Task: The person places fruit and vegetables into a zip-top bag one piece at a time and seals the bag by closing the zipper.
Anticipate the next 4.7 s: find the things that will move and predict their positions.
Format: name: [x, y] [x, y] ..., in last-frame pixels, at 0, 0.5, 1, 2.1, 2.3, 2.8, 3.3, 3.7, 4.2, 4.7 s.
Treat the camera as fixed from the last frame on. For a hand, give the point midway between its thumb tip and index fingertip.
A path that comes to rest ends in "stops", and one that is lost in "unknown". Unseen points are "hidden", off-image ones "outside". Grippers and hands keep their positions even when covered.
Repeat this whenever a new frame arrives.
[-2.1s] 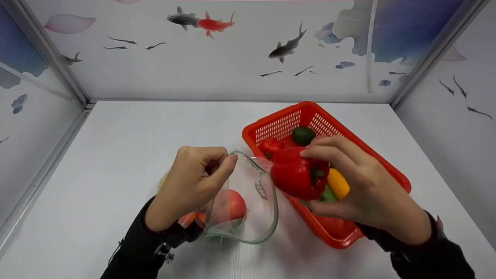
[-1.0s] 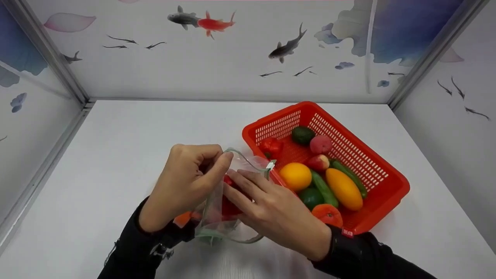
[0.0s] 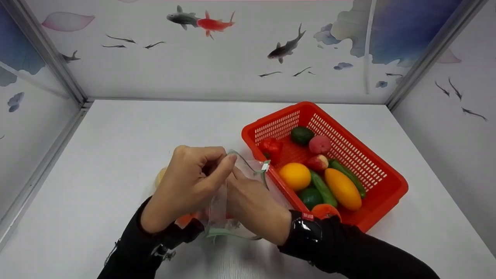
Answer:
clear zip-top bag with green trim: [219, 200] [221, 200] [231, 198] [229, 198] [229, 198] [230, 197] [230, 197] [230, 197] [227, 198] [214, 195]
round yellow orange: [295, 176] [295, 176] [295, 176] [291, 176] [291, 176] [298, 173] [310, 169] [304, 182] [271, 206] [235, 209]
right hand: [236, 193] [242, 214] [301, 158] [290, 180] [290, 180] [295, 177] [310, 173] [307, 187] [275, 211] [240, 214]

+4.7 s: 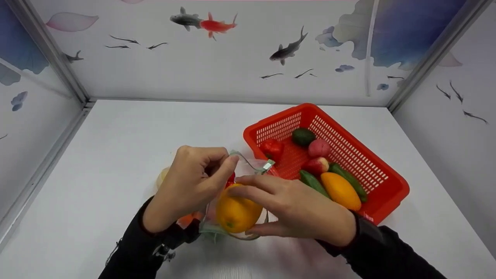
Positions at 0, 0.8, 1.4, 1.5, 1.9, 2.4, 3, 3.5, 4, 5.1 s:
clear zip-top bag with green trim: [217, 195] [221, 201] [219, 201] [219, 201] [217, 199] [219, 199] [228, 198] stops
round yellow orange: [238, 209] [228, 205] [215, 213] [215, 214] [227, 209] [231, 213] [237, 212] stops
right hand: [243, 214] [228, 204] [224, 208] [224, 210] [227, 212] [234, 220] [274, 192] [328, 171] [349, 194] [340, 199]

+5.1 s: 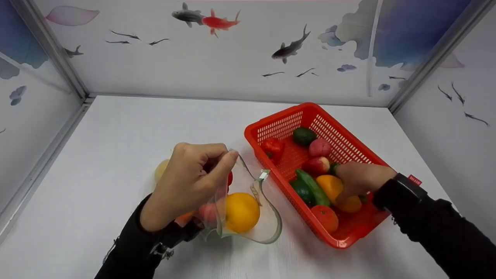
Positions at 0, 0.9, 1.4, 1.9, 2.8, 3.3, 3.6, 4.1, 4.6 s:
clear zip-top bag with green trim: [227, 197] [228, 195] [227, 196] [226, 196] [219, 199] [214, 205] [213, 206] [219, 195] [221, 196]
yellow mango: [337, 191] [332, 170] [328, 163] [289, 193] [230, 197] [214, 202] [205, 206] [190, 211] [190, 211]
left hand: [233, 170] [233, 168] [232, 167] [233, 168] [231, 168] [229, 168] [226, 167] [225, 162] [225, 160]
right hand: [340, 199] [337, 174] [335, 167] [297, 199] [231, 198] [222, 194] unknown

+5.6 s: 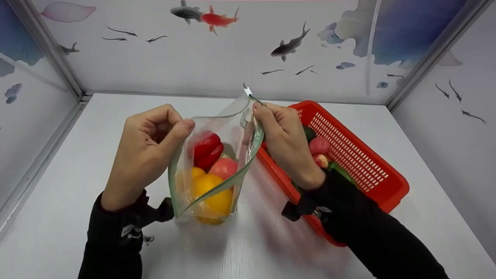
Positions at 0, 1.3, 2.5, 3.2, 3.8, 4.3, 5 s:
clear zip-top bag with green trim: [215, 161] [217, 139] [240, 163] [240, 165] [242, 164] [239, 163] [238, 164]
large red bell pepper: [207, 150] [219, 135] [211, 156] stops
round yellow orange: [212, 198] [202, 153] hidden hidden hidden hidden hidden
yellow mango: [188, 181] hidden hidden [171, 182] stops
long green chili pepper: [342, 174] [342, 174] [342, 174] [342, 174] [342, 174] [351, 180] [348, 168]
left hand: [192, 134] [162, 132] [230, 187] [235, 185] [238, 186] [238, 187] [233, 184]
right hand: [257, 121] [266, 104] [281, 154] [271, 132] [338, 162] [337, 173] [338, 165]

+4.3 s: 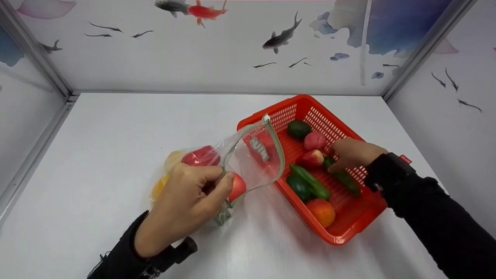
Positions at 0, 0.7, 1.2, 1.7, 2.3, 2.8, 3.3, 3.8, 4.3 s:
clear zip-top bag with green trim: [228, 164] [227, 165] [227, 165] [226, 165] [218, 164] [216, 164] [218, 164] [220, 164] [224, 166]
long green chili pepper: [344, 177] [341, 166] [341, 148] [335, 136] [252, 157] [232, 164] [235, 175] [238, 177] [238, 179]
right hand: [332, 168] [332, 159] [348, 145] [354, 137] [269, 156] [236, 171] [243, 180] [245, 180] [286, 136]

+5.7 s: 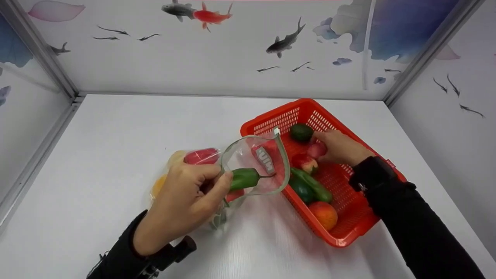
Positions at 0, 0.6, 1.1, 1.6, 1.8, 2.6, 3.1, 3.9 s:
small round pink fruit: [317, 150] [320, 138] [292, 148] [240, 179] [233, 187] [231, 192] stops
right hand: [316, 153] [321, 140] [295, 152] [241, 181] [231, 188] [230, 189] [281, 151] [300, 133]

